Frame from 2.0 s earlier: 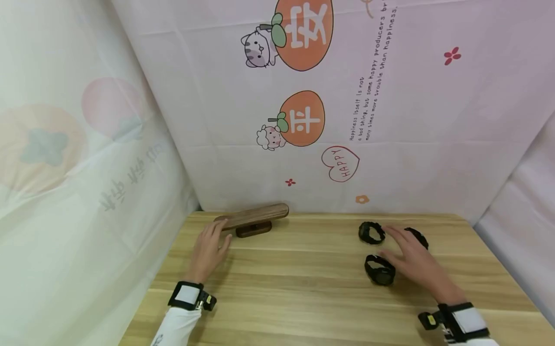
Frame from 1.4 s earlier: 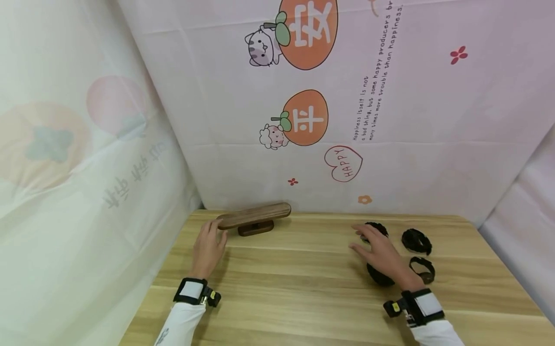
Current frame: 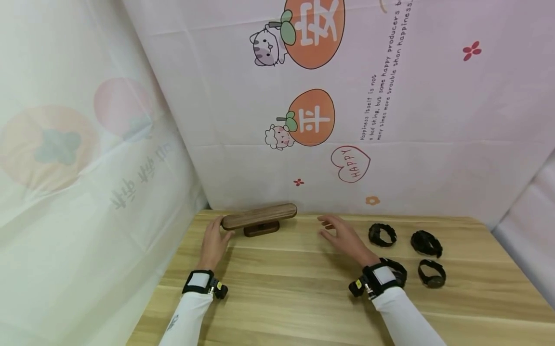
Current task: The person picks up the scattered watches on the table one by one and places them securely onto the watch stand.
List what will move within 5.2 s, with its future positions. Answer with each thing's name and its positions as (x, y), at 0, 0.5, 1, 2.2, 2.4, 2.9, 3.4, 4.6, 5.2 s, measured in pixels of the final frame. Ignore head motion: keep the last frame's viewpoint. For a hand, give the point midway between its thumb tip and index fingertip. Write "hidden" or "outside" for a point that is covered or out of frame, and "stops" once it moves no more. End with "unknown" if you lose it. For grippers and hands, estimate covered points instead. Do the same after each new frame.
wooden watch stand: (259, 218) (262, 219) (265, 221) (279, 227) (279, 227) (284, 228) (291, 229) (310, 232) (317, 235)
left hand: (233, 224) (236, 226) (240, 227) (251, 230) (251, 230) (255, 230) (262, 228) (279, 229) (287, 231)
right hand: (323, 226) (321, 225) (320, 224) (319, 219) (319, 220) (322, 222) (328, 225) (349, 230) (357, 233)

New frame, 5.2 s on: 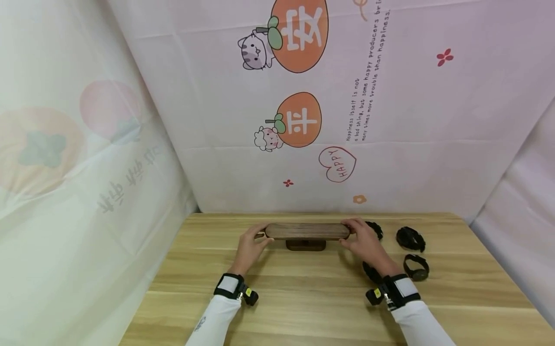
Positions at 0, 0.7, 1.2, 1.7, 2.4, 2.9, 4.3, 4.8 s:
black round-faced digital watch: (374, 230) (374, 230) (374, 230) (365, 231) stops
right hand: (346, 231) (349, 230) (366, 225) (366, 229) stops

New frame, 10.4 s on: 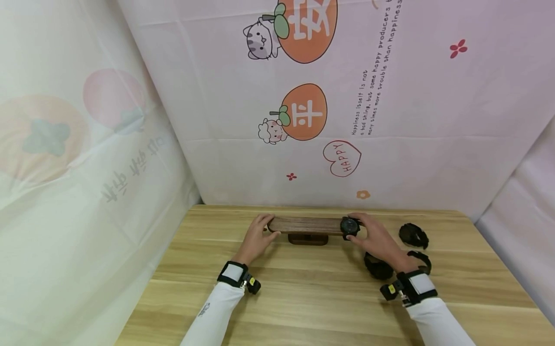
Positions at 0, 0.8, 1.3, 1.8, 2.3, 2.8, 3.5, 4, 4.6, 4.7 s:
black round-faced digital watch: (349, 227) (345, 226) (342, 225) (339, 225) (337, 225) (333, 224) (329, 225) (326, 224) (320, 224) (319, 224)
right hand: (353, 226) (349, 226) (345, 226) (342, 226) (340, 225) (337, 225) (333, 225) (329, 225) (324, 225) (323, 225)

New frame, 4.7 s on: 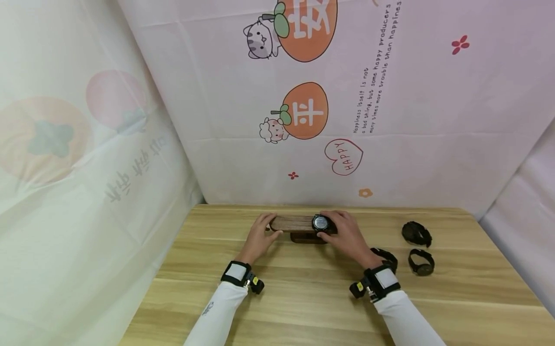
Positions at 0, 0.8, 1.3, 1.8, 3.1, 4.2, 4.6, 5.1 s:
black wide-strap watch: (386, 259) (386, 259) (386, 259) (386, 259) (386, 259) (378, 266) stops
right hand: (325, 224) (322, 224) (322, 224) (329, 226) (360, 233) (379, 257) (383, 263) (387, 265)

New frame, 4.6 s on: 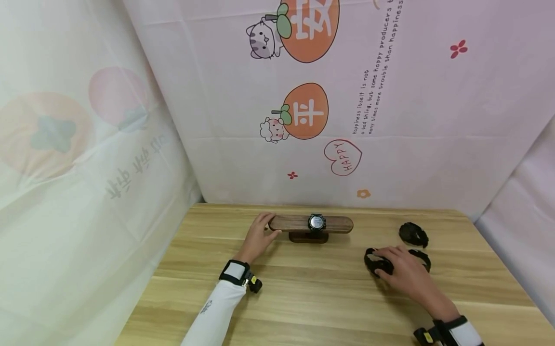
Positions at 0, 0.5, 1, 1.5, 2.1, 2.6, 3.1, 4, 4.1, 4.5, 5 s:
black wide-strap watch: (378, 262) (378, 263) (378, 263) (376, 263) (371, 263) (367, 264) (361, 265) (343, 262) (342, 263) (340, 263) (336, 263)
left hand: (284, 222) (285, 222) (282, 223) (279, 226) (278, 230) (281, 238) (294, 249) (313, 255) (316, 255) (323, 256) (330, 261)
right hand: (380, 262) (385, 265) (384, 265) (381, 265) (374, 266) (370, 266) (366, 266) (347, 261) (345, 260) (343, 261) (340, 257)

